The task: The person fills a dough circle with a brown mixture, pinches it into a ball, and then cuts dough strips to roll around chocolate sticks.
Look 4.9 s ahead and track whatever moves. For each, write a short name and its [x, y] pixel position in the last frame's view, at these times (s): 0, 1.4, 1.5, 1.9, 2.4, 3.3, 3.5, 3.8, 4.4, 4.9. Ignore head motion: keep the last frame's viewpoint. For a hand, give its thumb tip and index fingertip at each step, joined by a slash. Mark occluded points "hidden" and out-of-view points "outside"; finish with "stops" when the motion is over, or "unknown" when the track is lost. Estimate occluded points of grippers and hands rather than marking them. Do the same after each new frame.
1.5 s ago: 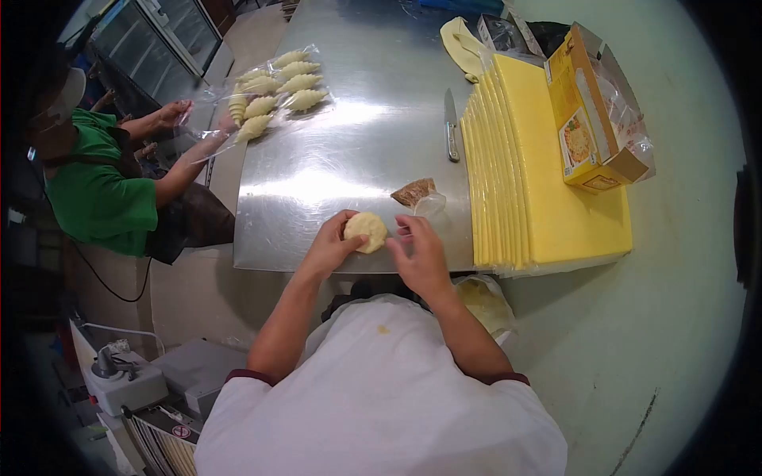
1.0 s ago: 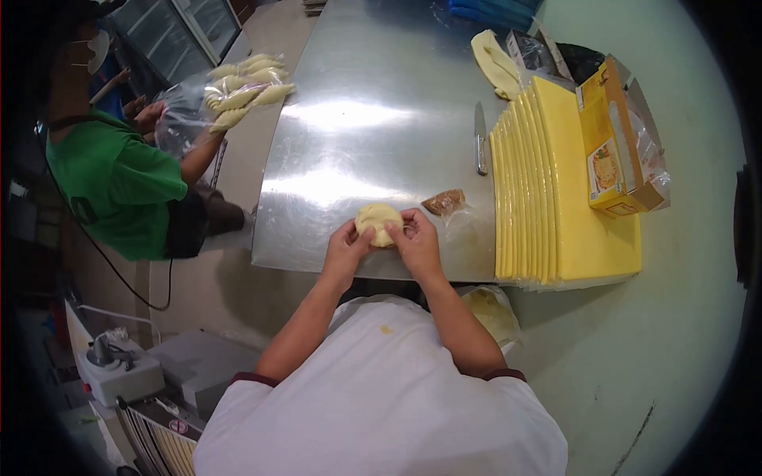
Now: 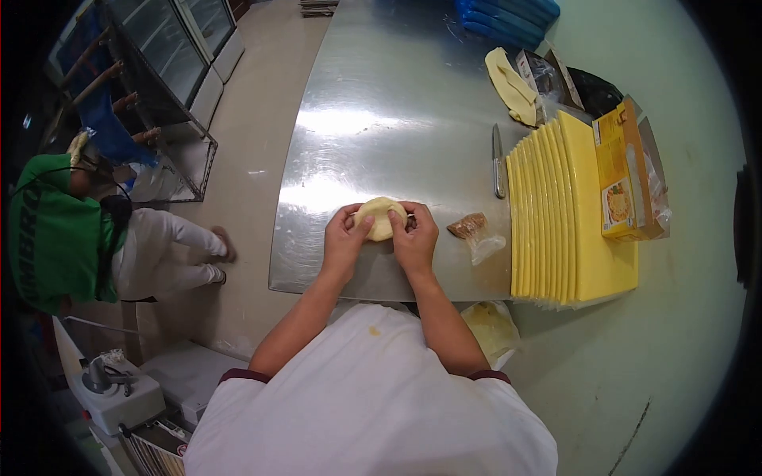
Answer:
round pale yellow dough piece: [381, 218] [367, 211] [367, 210] [371, 216] [368, 214] [373, 213] [371, 213] [372, 215] [374, 215] [368, 213]
left hand: [371, 218]/[366, 209] [362, 198]/[361, 187] [359, 198]/[358, 188] [363, 202]/[356, 193] [351, 228]/[360, 216] [358, 216]/[366, 210] [359, 216]/[367, 210] [356, 219]/[365, 211] [365, 219]/[379, 207] [477, 243]/[481, 230]
right hand: [390, 211]/[396, 205] [370, 203]/[381, 194] [374, 202]/[382, 194] [378, 207]/[385, 193] [382, 226]/[375, 218] [392, 213]/[389, 199] [387, 224]/[380, 214] [393, 225]/[389, 220] [450, 254]/[450, 244] [501, 259]/[508, 253]

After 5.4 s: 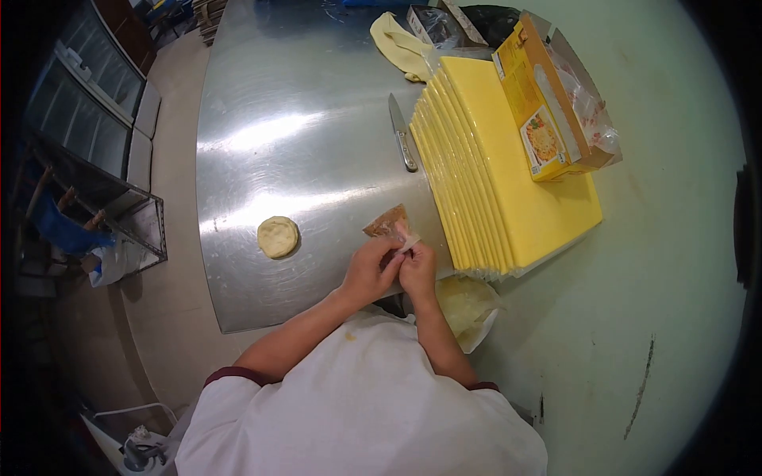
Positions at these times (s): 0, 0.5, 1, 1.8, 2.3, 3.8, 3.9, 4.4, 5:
small clear bag of brown filling: [393, 230] [390, 226] [376, 221] [364, 226] [364, 230] [349, 233] stops
left hand: [399, 260]/[398, 247] [345, 201]/[388, 194] [342, 209]/[374, 197] [343, 219]/[372, 208] [344, 227]/[371, 210] [338, 231]/[398, 237] [341, 233]/[399, 242] [335, 254]/[363, 258] [260, 280]/[260, 270]
right hand: [398, 248]/[396, 225] [390, 253]/[397, 224] [374, 238]/[378, 214] [374, 239]/[378, 230] [378, 237]/[379, 231] [359, 215]/[363, 208] [337, 219]/[341, 211] [265, 236]/[266, 228] [265, 242]/[262, 235]

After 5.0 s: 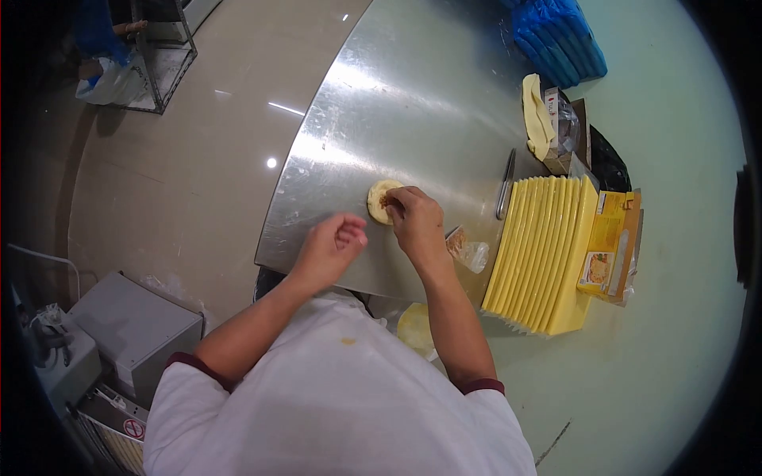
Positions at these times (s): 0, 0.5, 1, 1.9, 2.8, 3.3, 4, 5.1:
left hand: [365, 240]/[364, 227] [369, 219]/[368, 202] [368, 214]/[366, 202] [368, 214]/[366, 204] [369, 217]/[367, 207] [370, 216]/[367, 208] [372, 219]/[368, 210] [352, 212]/[347, 200]
right hand: [393, 206]/[391, 197] [404, 198]/[400, 189] [401, 198]/[397, 191] [406, 199]/[400, 192] [407, 200]/[402, 193] [407, 204]/[399, 197] [405, 208]/[396, 198] [382, 351]/[373, 343]

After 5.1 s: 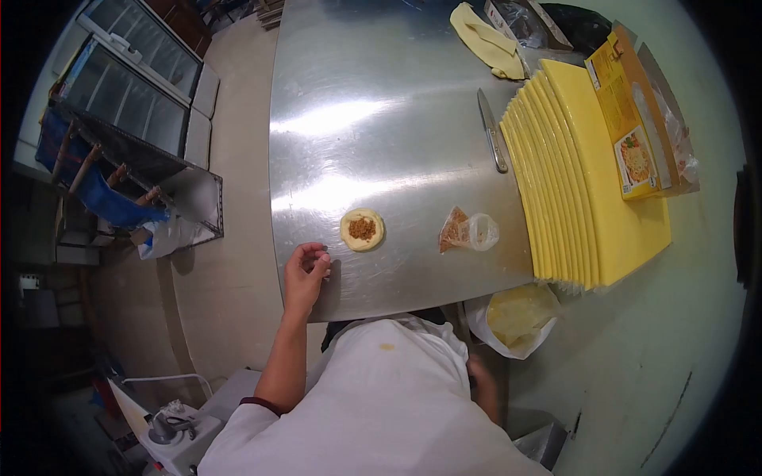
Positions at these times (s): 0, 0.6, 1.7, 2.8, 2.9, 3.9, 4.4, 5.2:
left hand: [327, 255]/[323, 247] [338, 237]/[336, 228] [343, 234]/[340, 225] [346, 214]/[345, 208] [351, 215]/[350, 210] [349, 210]/[349, 202] [353, 204]/[350, 201] [346, 245]/[346, 207]
right hand: [458, 358]/[451, 352] [389, 225]/[391, 215] [376, 220]/[376, 215] [380, 229]/[387, 225] [374, 232]/[382, 228] [377, 221]/[383, 218] [380, 217]/[382, 215] [368, 214]/[369, 206]

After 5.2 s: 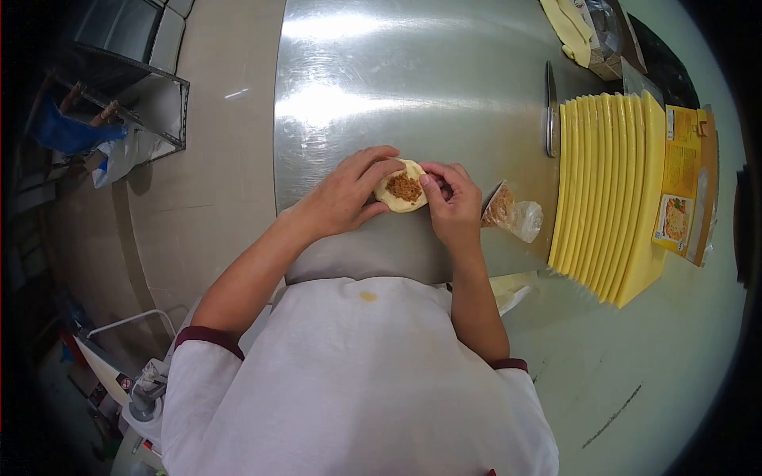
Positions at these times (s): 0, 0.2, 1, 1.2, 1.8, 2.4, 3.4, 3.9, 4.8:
left hand: [384, 209]/[402, 165] [387, 210]/[404, 161] [389, 221]/[376, 162] [382, 212]/[375, 142] [394, 211]/[393, 168] [393, 201]/[395, 178] stops
right hand: [422, 176]/[422, 165] [419, 180]/[421, 167] [409, 202]/[398, 183] [407, 200]/[397, 182] [402, 199]/[397, 186] [396, 198]/[396, 192] [412, 181]/[405, 176] [417, 182]/[406, 173] [437, 191]/[436, 178]

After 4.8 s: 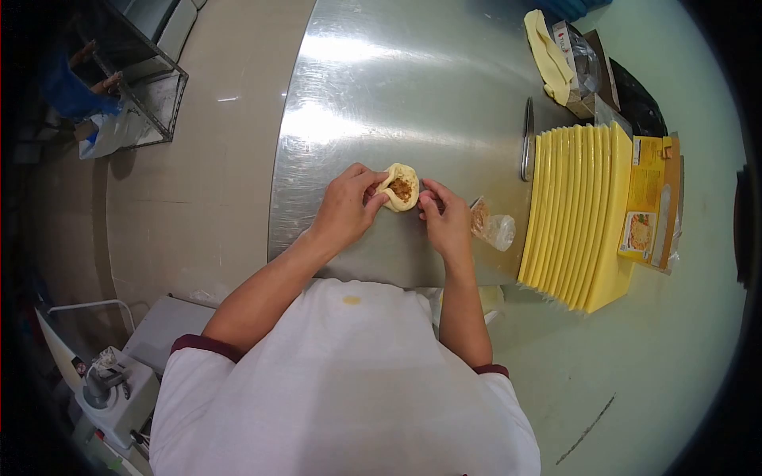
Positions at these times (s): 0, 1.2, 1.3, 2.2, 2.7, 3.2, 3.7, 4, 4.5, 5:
right hand: [423, 197]/[422, 186] [403, 216]/[404, 179] [403, 212]/[405, 178] [403, 208]/[405, 188] [401, 199]/[415, 175] [404, 200]/[416, 176] [414, 198]/[425, 161] [405, 200]/[401, 168] [404, 194]/[404, 184] [400, 203]/[400, 179]

